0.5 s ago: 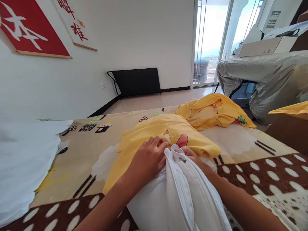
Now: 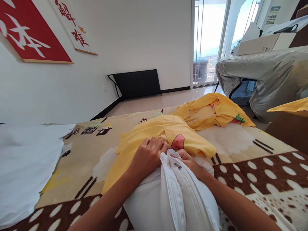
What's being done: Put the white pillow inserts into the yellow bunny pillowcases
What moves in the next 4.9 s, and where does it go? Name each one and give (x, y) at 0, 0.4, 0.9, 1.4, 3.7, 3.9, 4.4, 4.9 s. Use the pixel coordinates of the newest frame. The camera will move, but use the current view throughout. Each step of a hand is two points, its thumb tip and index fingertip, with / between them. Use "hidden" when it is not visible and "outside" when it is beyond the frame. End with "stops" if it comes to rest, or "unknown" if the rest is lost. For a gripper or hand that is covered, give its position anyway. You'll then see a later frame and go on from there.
white pillow insert: (174, 194) (176, 206) (174, 213) (172, 215) (161, 196) (164, 192) (170, 187) (156, 191)
yellow bunny pillowcase: (161, 133) (158, 132) (163, 133) (160, 132) (158, 132) (154, 131) (151, 132) (156, 134)
left hand: (163, 147)/(163, 147) (171, 147)/(171, 145) (156, 143)/(159, 141) (166, 142)/(170, 136) (163, 142)/(165, 135) (169, 162)/(161, 138) (166, 155)/(163, 142) (155, 141)/(157, 138)
right hand: (173, 158)/(178, 166) (171, 165)/(179, 170) (168, 171)/(179, 176) (165, 170)/(174, 176) unknown

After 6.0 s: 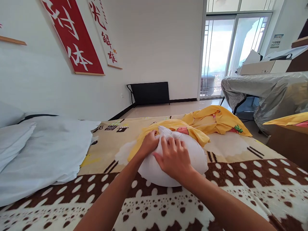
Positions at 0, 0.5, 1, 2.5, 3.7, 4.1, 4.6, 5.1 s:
white pillow insert: (171, 159) (168, 163) (169, 163) (186, 160) (204, 144) (205, 145) (211, 140) (216, 141)
yellow bunny pillowcase: (168, 128) (171, 129) (174, 129) (175, 122) (190, 107) (195, 106) (204, 103) (203, 101)
left hand: (161, 136)/(160, 137) (163, 139)/(162, 140) (150, 134)/(152, 135) (194, 134)/(197, 135) (202, 114)/(201, 115) (207, 121)/(206, 123) (199, 110)/(204, 109) (208, 111)/(208, 116)
right hand: (159, 153)/(162, 138) (162, 154)/(167, 140) (159, 160)/(163, 155) (192, 140)/(189, 140) (202, 147)/(209, 124) (202, 132)/(203, 125) (224, 131)/(223, 126) (235, 131)/(234, 124)

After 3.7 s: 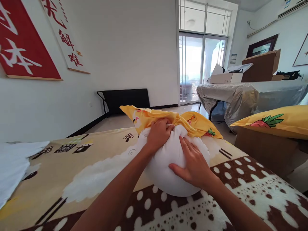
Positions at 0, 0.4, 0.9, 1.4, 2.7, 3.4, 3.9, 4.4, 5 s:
white pillow insert: (174, 160) (177, 160) (183, 153) (187, 153) (191, 153) (195, 159) (196, 157) (195, 158) (183, 160)
yellow bunny pillowcase: (159, 119) (164, 118) (174, 114) (173, 111) (177, 121) (169, 124) (174, 122) (160, 125) (91, 108)
left hand: (172, 126)/(172, 126) (176, 134)/(176, 135) (169, 121)/(175, 120) (179, 122)/(180, 126) (179, 129)/(181, 129) (188, 143)/(189, 142) (177, 134)/(179, 133) (172, 143)/(172, 148) (159, 94)/(157, 126)
right hand: (172, 164)/(178, 137) (174, 144)/(177, 136) (195, 141)/(195, 135) (204, 141)/(202, 133) (193, 143)/(198, 139) (196, 140)/(195, 137) (212, 159)/(219, 160) (202, 148)/(206, 141) (190, 95)/(191, 93)

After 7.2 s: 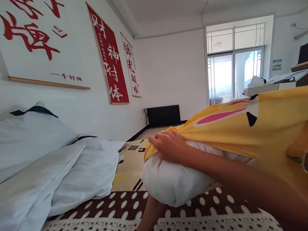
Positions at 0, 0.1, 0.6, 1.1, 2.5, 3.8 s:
white pillow insert: (177, 176) (186, 182) (189, 182) (192, 179) (193, 168) (195, 164)
yellow bunny pillowcase: (243, 132) (243, 145) (230, 154) (219, 155) (220, 156) (211, 163)
left hand: (167, 187)/(166, 184) (166, 194)/(166, 196) (191, 193)/(177, 165) (187, 161)/(183, 151) (189, 152)/(189, 146) (170, 140)/(175, 142)
right hand: (163, 148)/(158, 146) (174, 146)/(170, 145) (173, 147)/(170, 148) (172, 148)/(169, 153) (196, 142)/(194, 146) (180, 166)/(173, 158)

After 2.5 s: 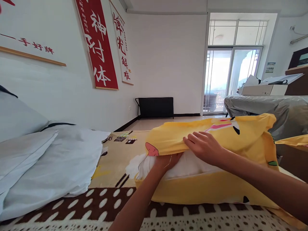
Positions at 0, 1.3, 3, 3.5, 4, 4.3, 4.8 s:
white pillow insert: (185, 167) (191, 167) (189, 157) (203, 143) (251, 120) (245, 116) (181, 143)
yellow bunny pillowcase: (219, 157) (211, 168) (207, 153) (244, 140) (247, 140) (249, 150) (213, 181)
left hand: (182, 149)/(182, 142) (162, 137)/(168, 140) (175, 117)/(174, 126) (208, 97)/(202, 110) (200, 110)/(187, 103) (225, 113)/(217, 127) (158, 163)/(159, 166)
right hand: (192, 139)/(190, 144) (172, 168)/(165, 159) (198, 154)/(190, 150) (210, 140)/(208, 141) (257, 123)/(242, 105) (257, 121)/(245, 108) (190, 158)/(182, 143)

